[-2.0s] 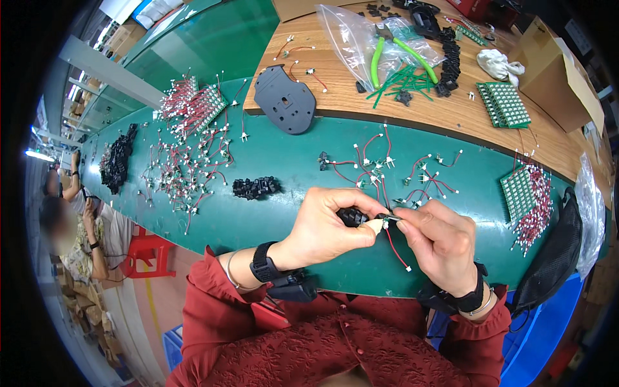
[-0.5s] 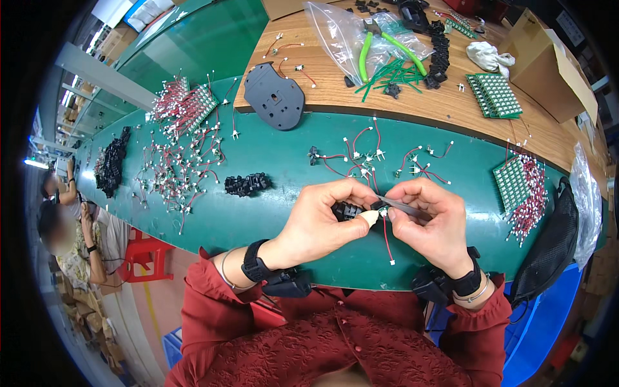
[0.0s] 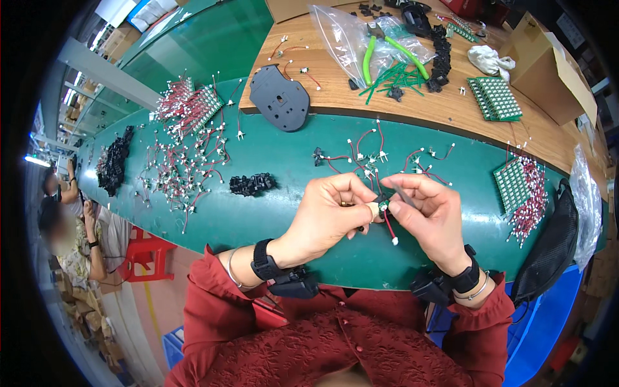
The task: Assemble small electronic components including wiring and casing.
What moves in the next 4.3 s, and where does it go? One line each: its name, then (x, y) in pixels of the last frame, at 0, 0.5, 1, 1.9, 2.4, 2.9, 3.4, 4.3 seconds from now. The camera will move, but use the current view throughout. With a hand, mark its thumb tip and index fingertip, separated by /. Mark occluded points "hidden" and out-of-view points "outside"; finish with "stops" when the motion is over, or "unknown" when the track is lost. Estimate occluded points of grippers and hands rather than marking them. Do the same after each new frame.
metal tweezers: (406, 198) (410, 188) (358, 156) (420, 188) (437, 191) (433, 201) (435, 197) (417, 218)
bunch of black plastic housings: (352, 215) (355, 227) (386, 272) (375, 244) (379, 228) (374, 213) (366, 208) (366, 210)
black housing with red-wired board: (382, 204) (391, 198) (343, 173) (285, 139) stops
small circuit board with red wire: (419, 170) hidden hidden hidden (426, 200) (404, 213) (401, 204) (386, 213)
left hand: (375, 211)/(374, 205) (376, 203)/(378, 202) (389, 285)/(402, 282) (385, 256)/(396, 247) (382, 244)/(400, 216) (372, 225)/(386, 197) (365, 199)/(378, 189) (366, 231)/(372, 183)
right hand: (394, 205)/(388, 182) (406, 195)/(401, 177) (353, 168)/(349, 159) (417, 195)/(428, 192) (434, 201)/(429, 189) (411, 210)/(412, 199) (410, 204)/(413, 198) (396, 220)/(401, 212)

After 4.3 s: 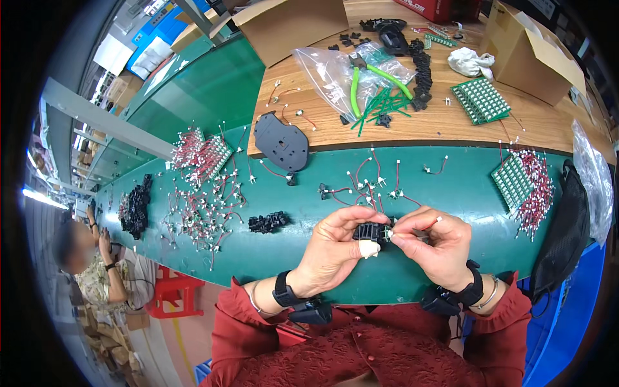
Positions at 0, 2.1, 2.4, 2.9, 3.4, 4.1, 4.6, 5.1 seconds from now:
metal tweezers: (416, 233) (416, 240) (411, 236) (405, 217) (423, 210) (412, 243) (405, 232) (398, 222)
bunch of black plastic housings: (368, 233) (370, 236) (366, 234) (362, 225) (365, 221) (348, 233) stops
small circuit board with red wire: (388, 233) (388, 238) (385, 235) (383, 225) (392, 218) (383, 227) stops
left hand: (371, 252)/(370, 209) (371, 259)/(367, 206) (373, 254)/(370, 211) (374, 240)/(364, 201) (365, 232)/(364, 194) (372, 232)/(374, 214) (370, 225)/(376, 211) (374, 234)/(377, 221)
right hand: (397, 238)/(401, 230) (396, 246)/(399, 235) (390, 240)/(392, 229) (390, 225)/(389, 222) (405, 216)/(398, 217) (393, 235)/(396, 229) (436, 223)/(425, 202) (407, 231)/(405, 212)

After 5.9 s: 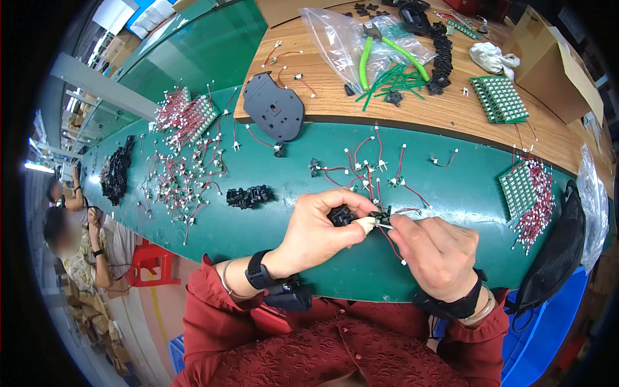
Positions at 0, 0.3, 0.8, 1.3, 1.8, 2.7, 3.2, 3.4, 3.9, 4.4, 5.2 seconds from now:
metal tweezers: (389, 226) (397, 211) (394, 215) (393, 216) (385, 225) (414, 231) (408, 233) (405, 228) (403, 228) (433, 201) (426, 187)
bunch of black plastic housings: (340, 216) (339, 214) (338, 214) (340, 216) (342, 221) (348, 223) (347, 229) (349, 228) (351, 226) (261, 162) (361, 239)
small circuit board with red wire: (377, 222) (376, 220) (377, 220) (377, 222) (372, 231) (385, 239) (383, 233) (382, 233) (384, 231) (298, 159) (327, 174)
small black plastic housing: (379, 216) (376, 213) (377, 213) (378, 215) (372, 224) (385, 231) (380, 226) (381, 227) (383, 225) (297, 154) (329, 170)
left hand: (365, 226)/(372, 211) (366, 223)/(372, 204) (363, 225)/(372, 204) (365, 227)/(375, 208) (366, 235)/(369, 220) (372, 243)/(379, 225) (372, 242)/(378, 222) (373, 242)/(378, 221) (370, 238)/(376, 223) (286, 160)/(289, 150) (376, 247)/(388, 244)
right hand: (400, 234)/(404, 216) (406, 221)/(412, 207) (403, 224)/(409, 209) (402, 226)/(408, 208) (393, 233)/(398, 222) (397, 239)/(395, 228) (394, 236)/(394, 214) (393, 237)/(391, 213) (393, 234)/(387, 209) (412, 207)/(414, 185) (422, 196)/(426, 188)

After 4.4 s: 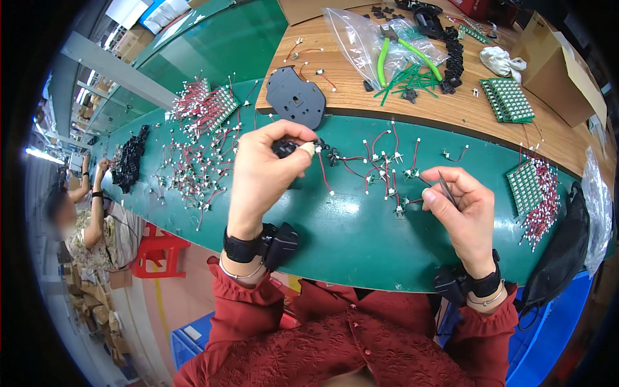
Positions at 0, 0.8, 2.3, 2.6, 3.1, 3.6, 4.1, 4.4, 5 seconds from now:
metal tweezers: (445, 191) (437, 180) (431, 218) (463, 189) (451, 221) (438, 230) (435, 221) (440, 201) (436, 210)
bunch of black plastic housings: (284, 148) (378, 224) (378, 233) (388, 225) (386, 211) (389, 213) (383, 211) (381, 205) (372, 226)
small circuit board with red wire: (318, 149) (346, 161) stops
small black plastic housing: (318, 143) (348, 159) stops
small circuit board with red wire: (414, 173) hidden (404, 209) (426, 195) (414, 216) (408, 218) (402, 213) (403, 203) (405, 199)
left hand: (309, 147)/(312, 138) (392, 232)/(402, 230) (395, 205)/(405, 217) (381, 206)/(411, 207) (394, 236)/(396, 199) (395, 235)/(399, 201) (394, 232)/(396, 202) (392, 223)/(395, 191) (386, 205)/(395, 188)
right hand: (426, 195)/(427, 175) (434, 189)/(438, 182) (413, 215)/(410, 202) (433, 192)/(432, 189) (425, 220)/(424, 207) (424, 227)/(422, 212) (413, 223)/(414, 208) (412, 205)/(415, 202) (414, 205)/(417, 197)

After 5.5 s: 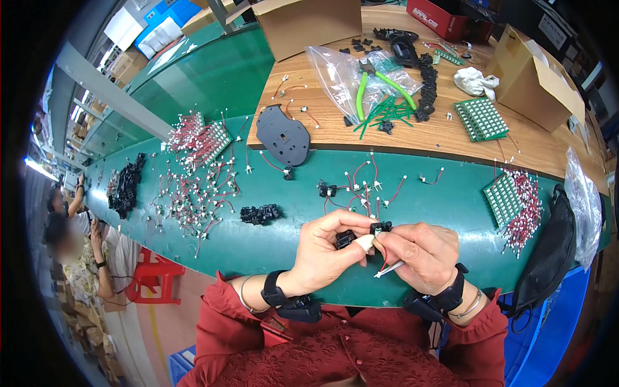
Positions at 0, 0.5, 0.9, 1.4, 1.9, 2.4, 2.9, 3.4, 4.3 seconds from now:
metal tweezers: (392, 267) (397, 268) (388, 233) (399, 228) (385, 224) (384, 226) (386, 229) (381, 226) (385, 223)
bunch of black plastic housings: (344, 239) (350, 234) (351, 245) (348, 247) (343, 231) (340, 233) (339, 237) (340, 236) (340, 225)
left hand: (369, 240)/(374, 223) (367, 235)/(374, 220) (361, 224)/(373, 213) (364, 230)/(375, 214) (367, 236)/(375, 221) (366, 242)/(370, 217) (364, 244)/(367, 223) (366, 241)/(365, 223) (363, 232)/(371, 214)
right hand: (386, 248)/(387, 237) (380, 255)/(382, 240) (387, 239)/(393, 215) (395, 239)/(398, 224) (403, 236)/(395, 214) (402, 236)/(400, 219) (403, 238)/(401, 222) (406, 241)/(398, 222) (406, 236)/(404, 217)

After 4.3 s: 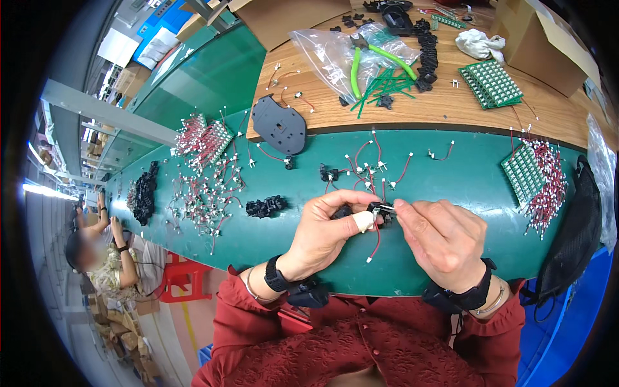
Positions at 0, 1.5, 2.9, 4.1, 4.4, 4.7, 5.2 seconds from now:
metal tweezers: (389, 208) (390, 206) (402, 217) (418, 286) (430, 260) (441, 234) (436, 242)
bunch of black plastic housings: (341, 213) (345, 216) (341, 227) (362, 252) (358, 251) (354, 239) (352, 238)
small circuit board with red wire: (375, 215) (377, 210) (370, 210) (392, 269) (392, 272) (405, 235) (400, 234)
small black plastic housing: (380, 211) (382, 209) (374, 212) (390, 261) (386, 260) (390, 243) (387, 235)
left hand: (366, 218)/(374, 199) (366, 217)/(376, 197) (366, 224)/(372, 197) (385, 283)/(394, 257) (383, 278)/(388, 256) (385, 260)/(388, 234) (385, 255)/(382, 225)
right hand: (414, 221)/(408, 201) (413, 220)/(406, 202) (400, 228)/(401, 221) (406, 272)/(396, 266) (406, 270)/(400, 269) (408, 237)/(416, 230) (400, 238)/(410, 230)

